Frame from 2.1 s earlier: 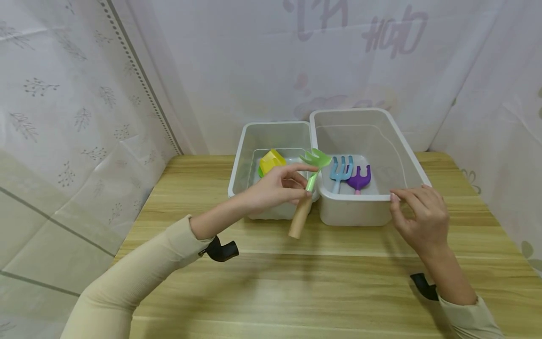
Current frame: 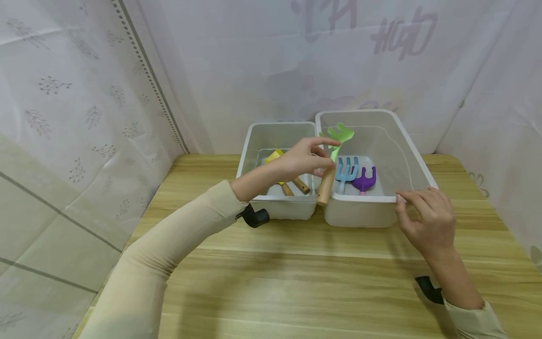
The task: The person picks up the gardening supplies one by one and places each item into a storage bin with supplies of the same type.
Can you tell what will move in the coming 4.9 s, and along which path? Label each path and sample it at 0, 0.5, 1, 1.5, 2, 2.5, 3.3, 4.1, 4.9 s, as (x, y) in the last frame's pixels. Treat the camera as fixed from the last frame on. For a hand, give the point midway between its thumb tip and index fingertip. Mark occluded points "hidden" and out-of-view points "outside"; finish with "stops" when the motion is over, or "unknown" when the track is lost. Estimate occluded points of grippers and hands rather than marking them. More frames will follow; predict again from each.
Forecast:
green hand rake with wooden handle: (332, 162) (336, 156) (340, 152) (341, 148) (346, 147) (352, 146) (357, 147) (344, 182) (344, 182)
left hand: (332, 154) (336, 147) (340, 144) (341, 141) (347, 140) (352, 140) (356, 140) (349, 138) unknown

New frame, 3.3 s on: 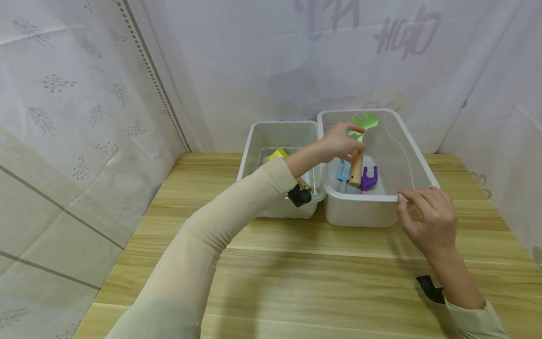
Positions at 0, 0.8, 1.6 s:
green hand rake with wooden handle: (359, 147) (345, 182) (345, 182)

